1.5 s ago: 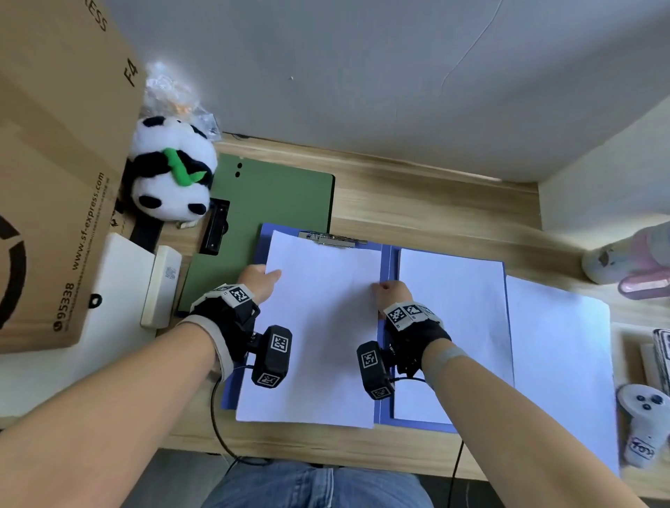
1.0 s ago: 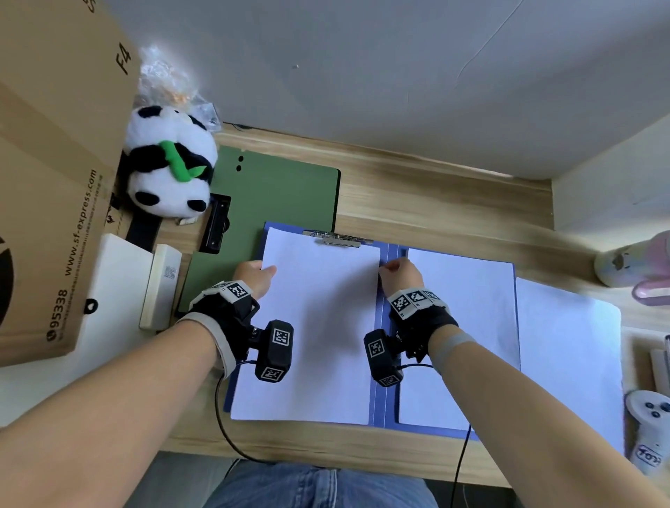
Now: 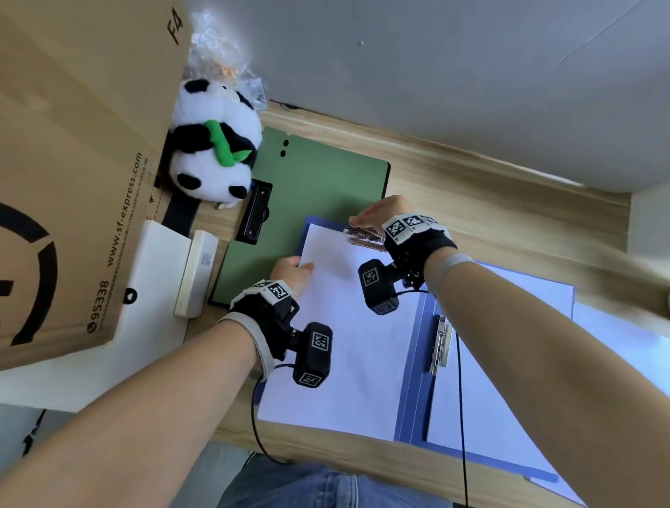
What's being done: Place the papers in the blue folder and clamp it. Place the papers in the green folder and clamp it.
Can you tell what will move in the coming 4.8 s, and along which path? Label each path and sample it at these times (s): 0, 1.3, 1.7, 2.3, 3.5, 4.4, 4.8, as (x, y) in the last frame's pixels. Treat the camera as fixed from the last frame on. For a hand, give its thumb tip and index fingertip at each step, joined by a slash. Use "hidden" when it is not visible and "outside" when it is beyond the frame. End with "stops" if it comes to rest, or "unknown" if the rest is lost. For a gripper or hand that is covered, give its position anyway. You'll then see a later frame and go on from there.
blue folder: (423, 346) (423, 348) (458, 344) (507, 197) stops
green folder with black inside: (298, 204) (298, 204) (298, 204) (298, 204) (298, 204) (313, 235) (330, 234)
left hand: (309, 265)/(314, 278) (324, 293)/(309, 314) (569, 272)/(532, 322) (447, 353)/(456, 367) (396, 270)/(393, 251) (257, 271)/(227, 257) (274, 244)/(248, 256)
right hand: (350, 215)/(361, 221) (434, 332)/(427, 339) (617, 342)/(553, 343) (592, 408)/(586, 419) (552, 284)/(549, 269) (357, 298)/(355, 298) (395, 285)/(396, 280)

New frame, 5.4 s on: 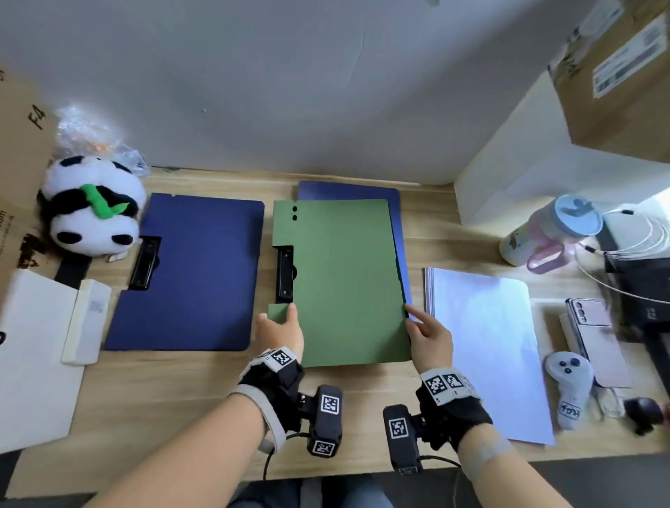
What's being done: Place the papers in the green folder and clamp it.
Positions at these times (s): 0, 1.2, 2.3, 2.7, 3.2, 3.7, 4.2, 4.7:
green folder with black inside: (338, 281) (287, 292) (267, 295) stops
stack of white paper: (487, 351) (487, 351) (487, 351) (491, 350) (483, 337) (491, 344) (447, 250) (416, 274)
left hand: (288, 304)/(265, 314) (202, 286)/(183, 299) (409, 319)/(415, 323) (442, 317)/(447, 315) (437, 306)/(419, 292) (440, 338)/(450, 319) (383, 264)/(391, 246) (371, 288)/(369, 273)
right hand: (410, 321)/(404, 305) (275, 286)/(261, 300) (510, 343)/(517, 334) (516, 325)/(520, 320) (514, 314)/(519, 308) (514, 317)/(525, 310) (466, 274)/(459, 275) (428, 292)/(434, 279)

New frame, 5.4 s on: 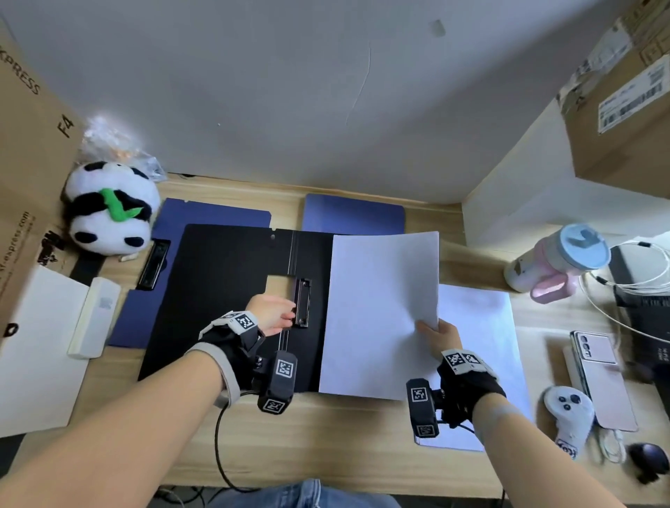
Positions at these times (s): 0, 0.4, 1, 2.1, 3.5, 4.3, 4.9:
green folder with black inside: (274, 304) (274, 304) (274, 304) (289, 307) (312, 317) (357, 314) (358, 271)
stack of white paper: (379, 314) (363, 303) (363, 298) (353, 303) (353, 303) (311, 299) (309, 253)
left hand: (291, 306)/(295, 308) (315, 302)/(294, 309) (310, 300)/(300, 294) (263, 294)/(265, 306) (319, 245)/(328, 272) (300, 350)/(297, 343) (293, 294)/(292, 289)
right hand: (420, 325)/(419, 330) (399, 319)/(398, 325) (399, 318)/(395, 322) (386, 301)/(385, 294) (380, 284)/(348, 293) (413, 336)/(409, 343) (410, 312)/(413, 294)

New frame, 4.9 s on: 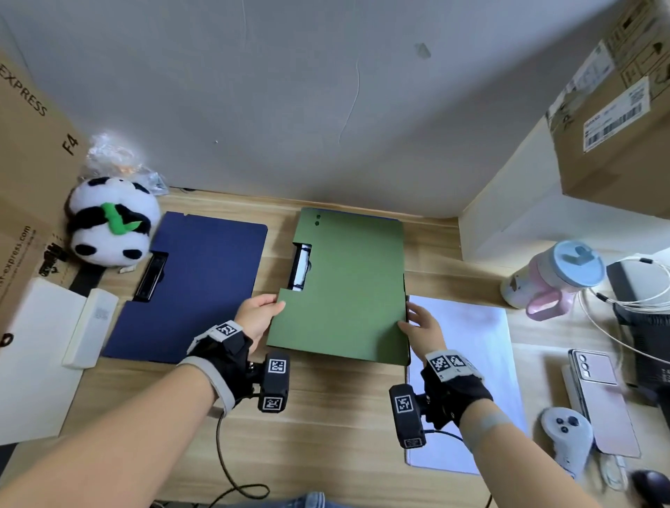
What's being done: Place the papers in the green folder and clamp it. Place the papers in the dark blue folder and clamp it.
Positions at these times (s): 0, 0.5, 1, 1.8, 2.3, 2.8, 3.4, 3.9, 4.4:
green folder with black inside: (345, 286) (342, 282) (347, 236) stops
dark blue folder with black inside: (195, 287) (195, 287) (195, 287) (208, 291) (278, 286) (353, 341) (343, 357) (281, 361) (288, 343)
left hand: (284, 308)/(284, 303) (283, 317)/(287, 309) (173, 308)/(184, 300) (154, 305)/(131, 303) (232, 300)/(220, 308) (310, 360)/(299, 361) (316, 296)/(331, 291) (248, 304)/(250, 321) (181, 327)/(189, 312)
right hand: (402, 327)/(405, 309) (395, 320)/(403, 309) (273, 317)/(266, 312) (239, 322)/(242, 325) (335, 317)/(346, 288) (411, 375)/(417, 346) (400, 335)/(386, 337) (266, 337)/(246, 338) (378, 352)/(372, 341)

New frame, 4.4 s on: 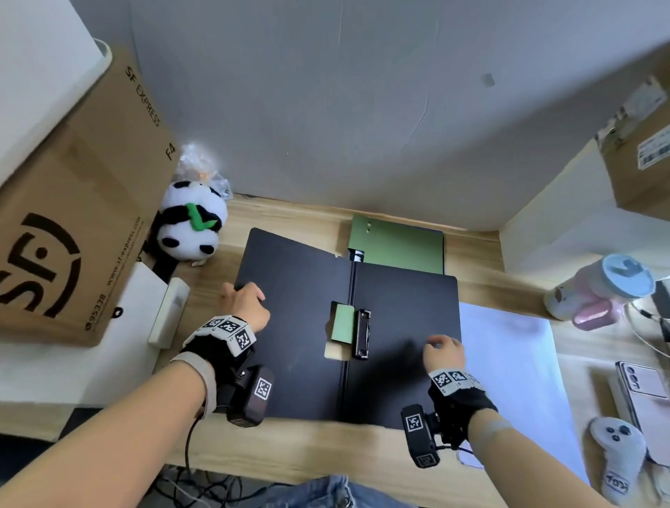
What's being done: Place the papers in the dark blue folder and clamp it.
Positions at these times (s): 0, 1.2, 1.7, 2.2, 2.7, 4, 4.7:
dark blue folder with black inside: (349, 335) (359, 327) (340, 294) stops
stack of white paper: (515, 382) (515, 382) (510, 391) (510, 389) (506, 369) (435, 298) (412, 342)
left hand: (257, 313)/(263, 301) (369, 335)/(364, 314) (467, 361)/(474, 361) (488, 371)/(470, 364) (474, 365)/(480, 353) (399, 290)/(395, 283) (359, 324)/(347, 335)
right hand: (429, 351)/(422, 341) (450, 378)/(451, 361) (555, 371)/(562, 369) (559, 379)/(558, 375) (544, 356)/(558, 372) (464, 323)/(462, 325) (445, 351)/(446, 354)

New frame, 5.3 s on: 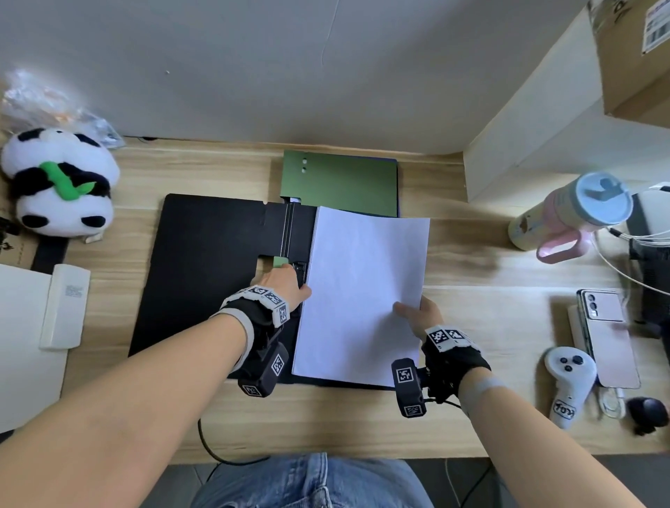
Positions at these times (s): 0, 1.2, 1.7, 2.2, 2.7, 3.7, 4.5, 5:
dark blue folder with black inside: (246, 278) (246, 278) (246, 278) (246, 278) (261, 303) (100, 420) (356, 331) (359, 307)
stack of white paper: (362, 296) (375, 295) (354, 294) (351, 292) (350, 293) (350, 293) (303, 290) (308, 272)
left hand: (303, 285)/(285, 282) (300, 282)/(287, 290) (299, 283)/(291, 289) (305, 286)/(289, 296) (190, 295)/(189, 301) (199, 245)/(176, 281) (288, 321)/(281, 333) (303, 327)/(295, 302)
right hand: (398, 306)/(399, 301) (406, 299)/(406, 294) (400, 298)/(397, 286) (390, 295)/(399, 285) (299, 302)/(291, 297) (293, 280)/(286, 286) (411, 320)/(415, 321) (410, 314)/(412, 309)

